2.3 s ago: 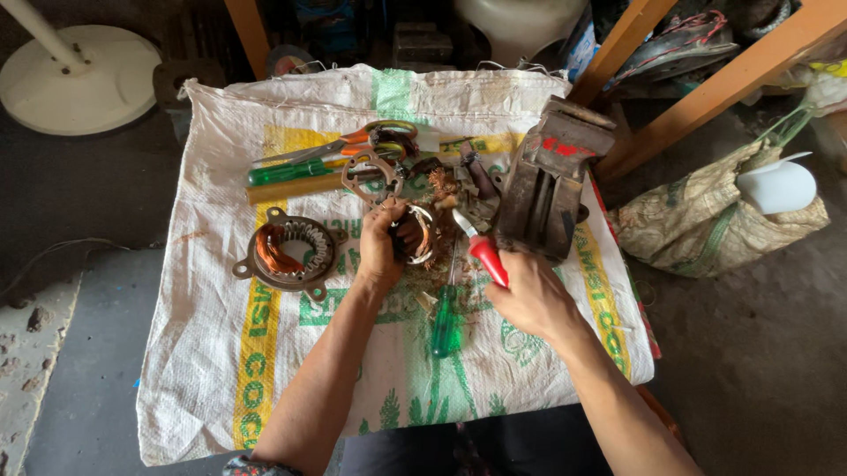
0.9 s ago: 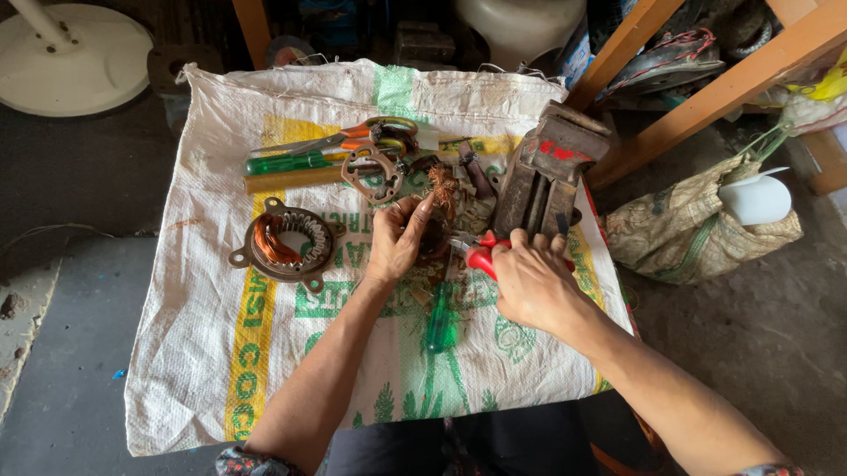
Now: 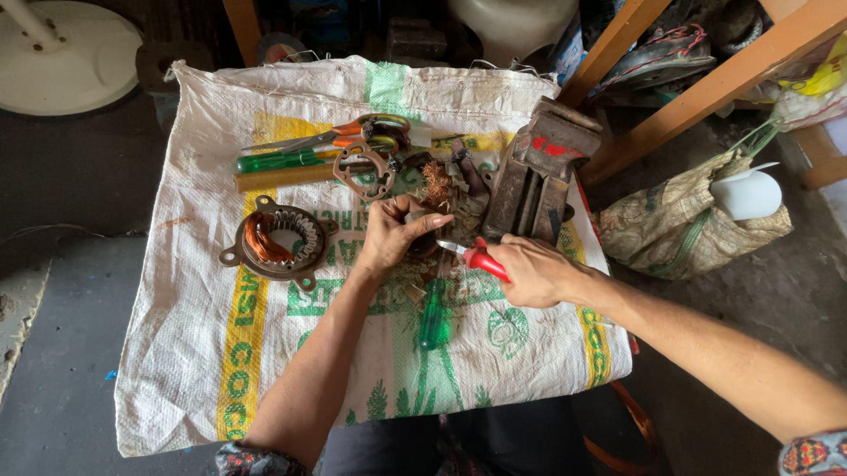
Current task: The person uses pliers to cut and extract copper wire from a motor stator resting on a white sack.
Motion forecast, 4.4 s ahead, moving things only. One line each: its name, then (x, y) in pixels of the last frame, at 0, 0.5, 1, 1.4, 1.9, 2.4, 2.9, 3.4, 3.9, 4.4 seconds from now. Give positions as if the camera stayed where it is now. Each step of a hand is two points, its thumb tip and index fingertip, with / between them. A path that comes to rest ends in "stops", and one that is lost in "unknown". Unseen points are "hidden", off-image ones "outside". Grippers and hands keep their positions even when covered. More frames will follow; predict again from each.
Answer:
red-handled cutting pliers: (487, 262) (488, 267) (486, 270) (483, 264) (488, 245) (498, 244) (495, 261) (485, 260) (482, 259) (482, 246)
left hand: (441, 218)/(420, 226) (439, 233)/(421, 230) (435, 228)/(425, 223) (403, 185)/(392, 217) (407, 186)/(393, 219) (412, 186)/(399, 221) (431, 200)/(422, 202) (424, 202)/(419, 219) (417, 195)/(411, 207) (409, 190)/(400, 216)
right hand: (518, 286)/(508, 276) (517, 288)/(503, 279) (522, 297)/(499, 281) (508, 290)/(506, 276) (519, 273)/(509, 266) (504, 269)/(506, 258) (502, 290)/(505, 277) (517, 280)/(508, 263) (520, 279)/(504, 244) (525, 264)/(505, 226)

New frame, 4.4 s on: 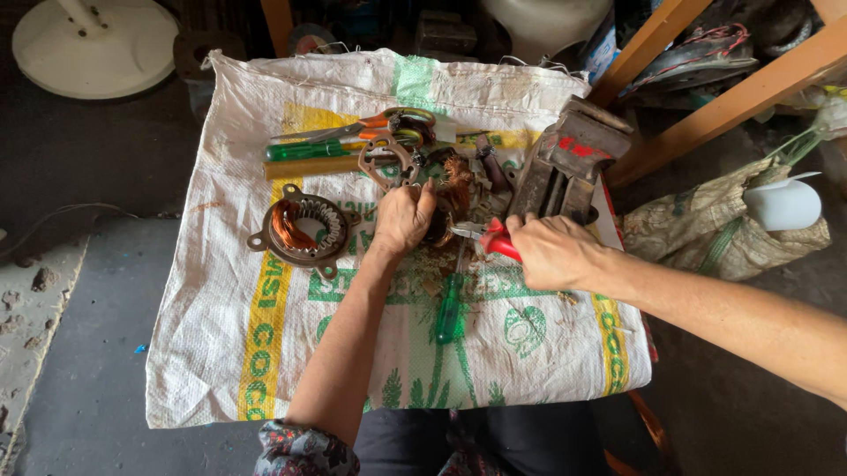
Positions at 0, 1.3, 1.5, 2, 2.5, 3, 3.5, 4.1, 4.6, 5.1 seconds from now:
red-handled cutting pliers: (503, 242) (513, 231) (513, 231) (521, 228) (512, 249) (505, 265) (502, 255) (500, 250) (513, 244) (507, 246)
small motor stator with copper windings: (433, 222) (434, 221) (435, 220) (436, 223) (434, 224) (444, 237) (431, 226) (426, 223) (442, 226) (440, 223)
left hand: (431, 183)/(420, 209) (441, 185)/(425, 211) (441, 187)/(431, 209) (446, 195)/(444, 201) (443, 198)/(440, 204) (477, 221)/(459, 219) (450, 186)/(425, 214) (439, 181)/(420, 209) (446, 198)/(431, 212) (448, 193)/(433, 205)
right hand: (546, 261)/(527, 222) (545, 258)/(522, 254) (546, 256)/(525, 254) (545, 245)/(524, 251) (518, 268)/(514, 252) (535, 288)/(546, 277) (546, 280)/(536, 245) (533, 270)/(534, 242) (534, 276)/(540, 266) (520, 282)/(534, 246)

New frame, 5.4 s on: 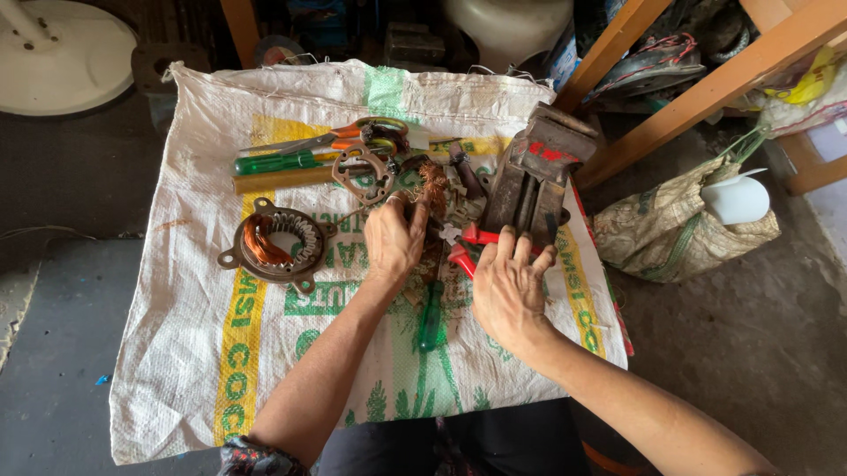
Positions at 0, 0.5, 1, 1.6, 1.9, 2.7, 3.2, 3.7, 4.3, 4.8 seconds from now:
red-handled cutting pliers: (480, 251) (479, 249) (475, 246) (473, 250) (466, 253) (471, 269) (488, 268) (503, 266) stops
left hand: (423, 196)/(410, 213) (425, 200)/(413, 211) (428, 201)/(409, 213) (424, 194)/(412, 204) (432, 188)/(419, 204) (437, 217)/(430, 207) (422, 210)/(434, 203) (430, 212)/(430, 202) (439, 214)/(434, 213) (456, 226)/(452, 216)
right hand: (492, 275)/(504, 251) (487, 268)/(504, 243) (481, 265)/(494, 253) (476, 279)/(484, 271) (480, 297)/(480, 278) (481, 297)/(485, 295) (493, 298)/(488, 296) (514, 290)/(489, 280) (509, 277)/(491, 275) (493, 270)/(496, 268)

